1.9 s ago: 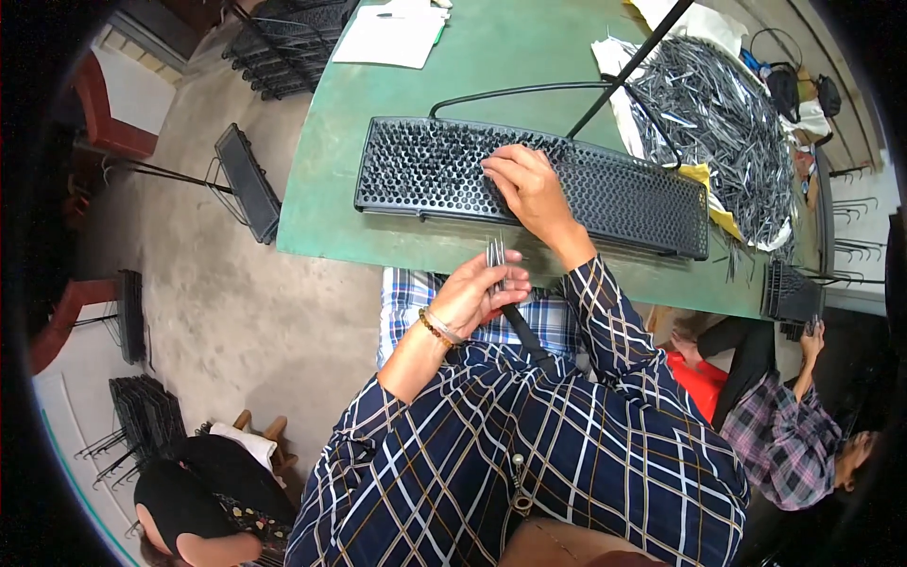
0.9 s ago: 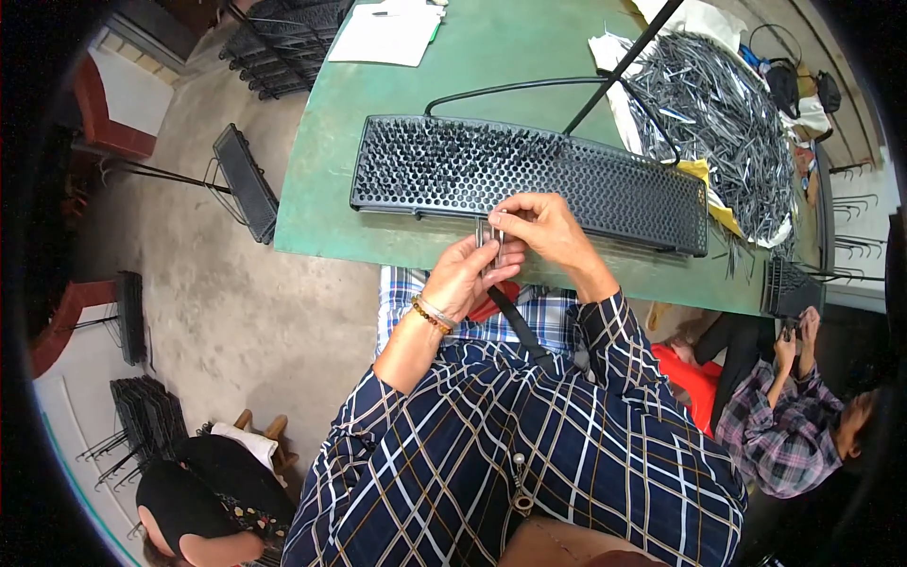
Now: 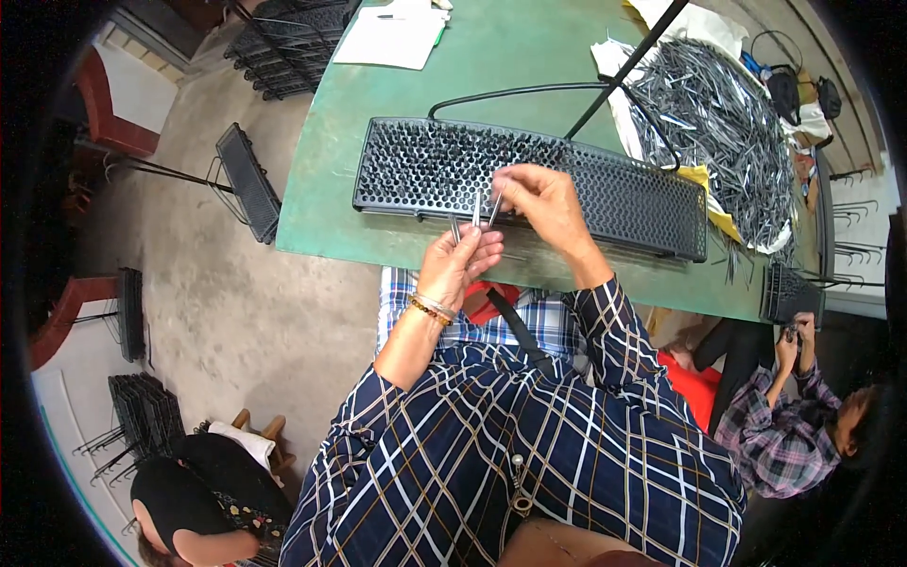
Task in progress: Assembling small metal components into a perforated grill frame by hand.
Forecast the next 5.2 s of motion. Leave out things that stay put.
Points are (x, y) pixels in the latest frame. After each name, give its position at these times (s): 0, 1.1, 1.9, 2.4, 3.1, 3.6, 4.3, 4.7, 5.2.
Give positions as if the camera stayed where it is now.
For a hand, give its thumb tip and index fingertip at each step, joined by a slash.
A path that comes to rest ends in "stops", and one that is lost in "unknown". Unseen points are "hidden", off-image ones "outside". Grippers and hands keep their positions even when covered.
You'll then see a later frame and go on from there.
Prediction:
small bunch of thin metal strips: (466, 223) (475, 233) (468, 234) (471, 246) (472, 240) (481, 231) (480, 229) (489, 230) (481, 227)
right hand: (497, 186)/(492, 181) (495, 208)/(493, 201) (498, 171)/(500, 158) (470, 173)/(473, 153) (455, 180)/(456, 166) (481, 215)/(480, 214) (481, 209)/(480, 211) (489, 212)/(489, 211) (489, 210)/(487, 209)

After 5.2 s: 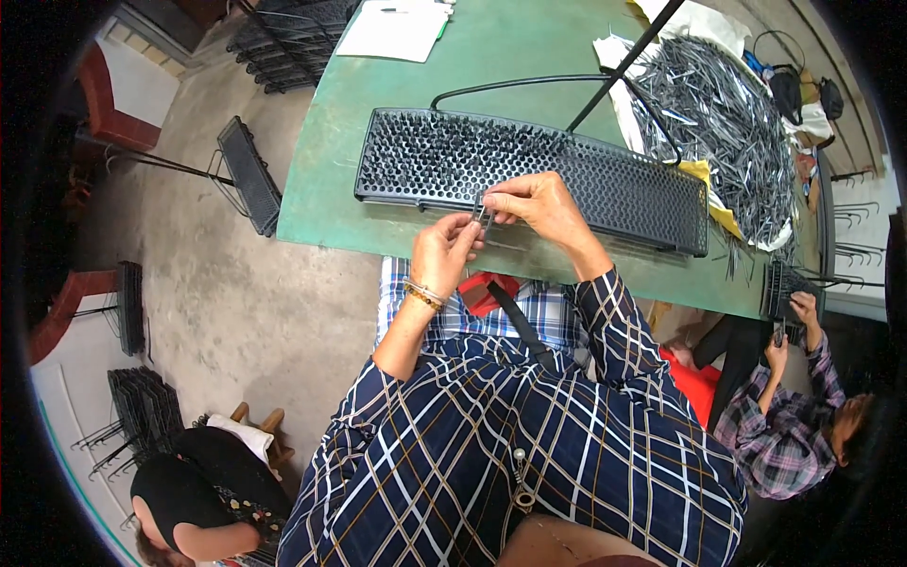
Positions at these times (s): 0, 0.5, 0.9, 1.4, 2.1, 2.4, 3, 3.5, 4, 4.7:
left hand: (474, 226)/(476, 221) (473, 226)/(475, 221) (473, 222)/(472, 211) (475, 238)/(474, 220) (483, 246)/(482, 227) (489, 247)/(489, 233) (492, 252)/(492, 237) (493, 253)/(493, 238) (469, 187)/(465, 152) (678, 162)/(691, 141)
right hand: (490, 199)/(488, 199) (482, 200)/(479, 199) (489, 190)/(483, 187) (491, 157)/(489, 150) (488, 172)/(485, 161) (485, 171)/(482, 160) (482, 166)/(484, 158) (489, 164)/(487, 152) (563, 190)/(562, 178) (707, 262)/(706, 258)

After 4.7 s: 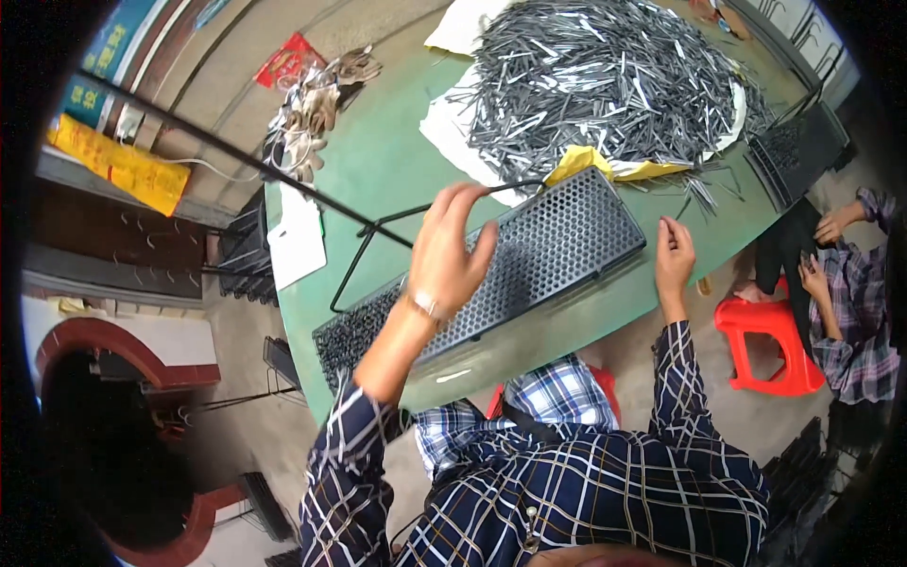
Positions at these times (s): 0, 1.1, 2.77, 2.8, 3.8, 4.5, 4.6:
thick bundle of thin metal strips: hidden hidden hidden hidden (557, 35) (523, 68) (521, 67)
left hand: (490, 226)/(485, 191) (579, 127)/(557, 93) (584, 109)/(564, 74) (583, 111)/(563, 77) (571, 52)/(557, 46) (515, 43)/(514, 54) (513, 44)/(511, 53)

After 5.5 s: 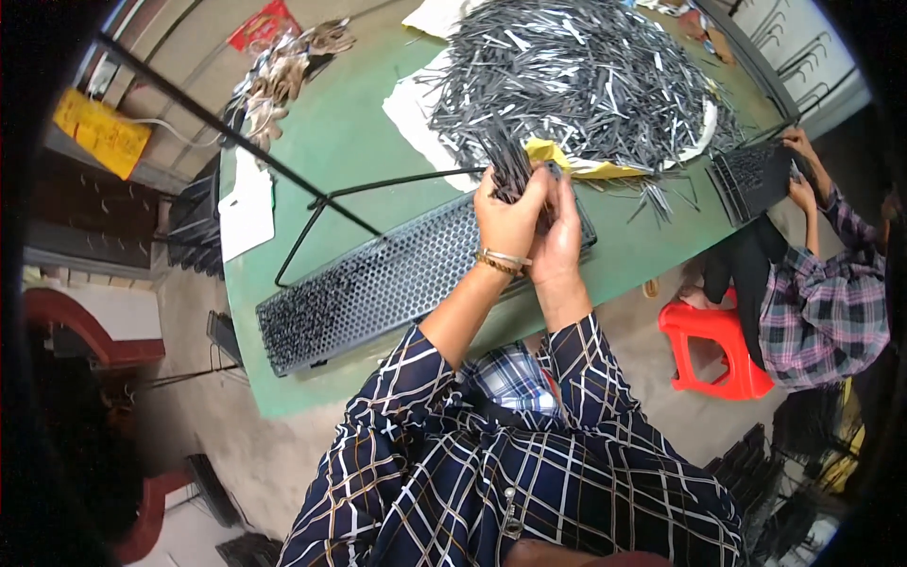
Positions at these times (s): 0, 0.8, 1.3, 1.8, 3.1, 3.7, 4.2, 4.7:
thick bundle of thin metal strips: (509, 164) (394, 280) (364, 341) (408, 374) (410, 361) (390, 362) (357, 364) (329, 390)
left hand: (541, 172)/(533, 169) (415, 274)/(398, 261) (374, 338)/(371, 324) (424, 376)/(431, 361) (424, 364)/(423, 353) (402, 364)/(406, 349) (370, 369)/(373, 355) (339, 390)/(342, 377)
right hand: (569, 178)/(534, 162) (423, 247)/(396, 239) (381, 298)/(375, 292) (385, 326)/(378, 329) (400, 292)/(399, 289) (368, 245)/(368, 235) (365, 261)/(365, 250) (395, 377)/(385, 366)

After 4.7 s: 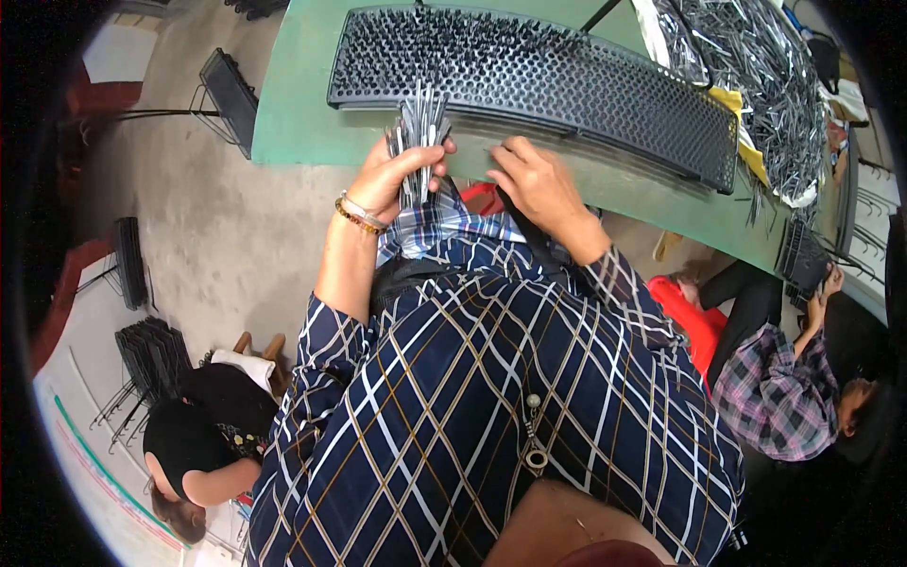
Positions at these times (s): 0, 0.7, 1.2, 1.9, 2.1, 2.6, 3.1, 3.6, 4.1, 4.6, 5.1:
thick bundle of thin metal strips: (419, 145) (450, 143) (450, 150) (514, 175) (516, 175) (517, 175) (523, 160) (527, 154) (536, 155) stops
left hand: (439, 151)/(446, 138) (469, 149)/(476, 143) (470, 155)/(475, 146) (533, 190)/(534, 178) (534, 192)/(534, 179) (536, 189)/(538, 178) (545, 165)/(550, 162) (549, 161)/(551, 154) (559, 161)/(560, 155) (561, 164)/(564, 166) (558, 166)/(562, 163)
right hand: (496, 176)/(493, 158) (510, 220)/(502, 217) (513, 204)/(509, 199) (589, 37)/(590, 34) (573, 40)/(576, 35) (581, 38)/(582, 32) (573, 50)/(574, 43) (548, 95)/(543, 100) (628, 57)/(616, 60) (605, 37)/(603, 30) (605, 39)/(605, 34)

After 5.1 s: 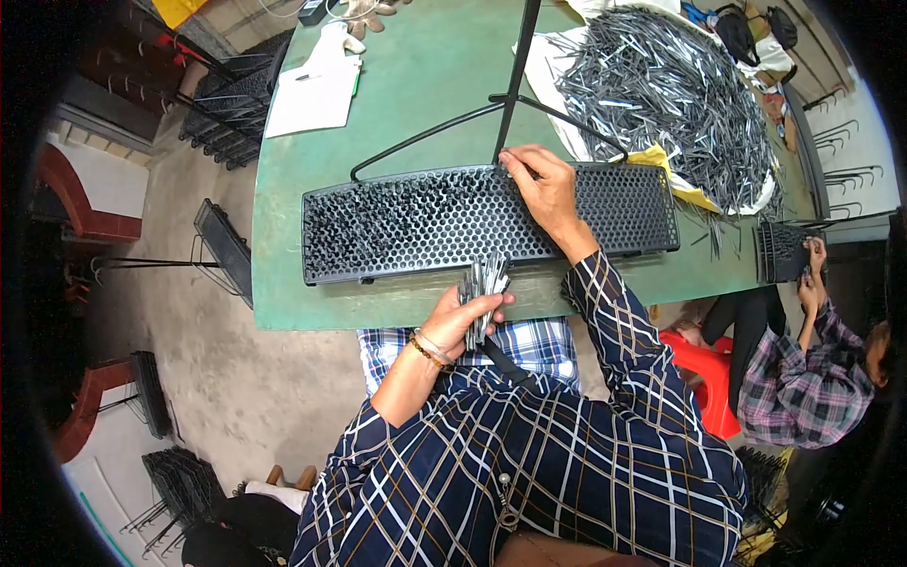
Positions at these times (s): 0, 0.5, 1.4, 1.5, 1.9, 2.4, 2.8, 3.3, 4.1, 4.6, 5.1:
few thin metal strips: hidden hidden hidden hidden hidden hidden hidden hidden (509, 238) (524, 165) (528, 188)
left hand: (499, 296)/(504, 289) (500, 297)/(504, 293) (501, 287)/(510, 281) (498, 283)/(506, 274) (500, 280)/(506, 267) (504, 285)/(506, 267) (503, 289)/(506, 270) (508, 293)/(510, 274) (507, 281)/(508, 263) (500, 282)/(502, 265) (496, 279)/(501, 270)
right hand: (509, 161)/(508, 154) (503, 171)/(504, 161) (513, 174)/(515, 167) (518, 187)/(518, 186) (504, 235)/(500, 242) (529, 157)/(525, 155) (509, 171)/(509, 163) (504, 177)/(503, 163) (515, 215)/(507, 213) (537, 146)/(532, 139) (548, 163)/(543, 159)

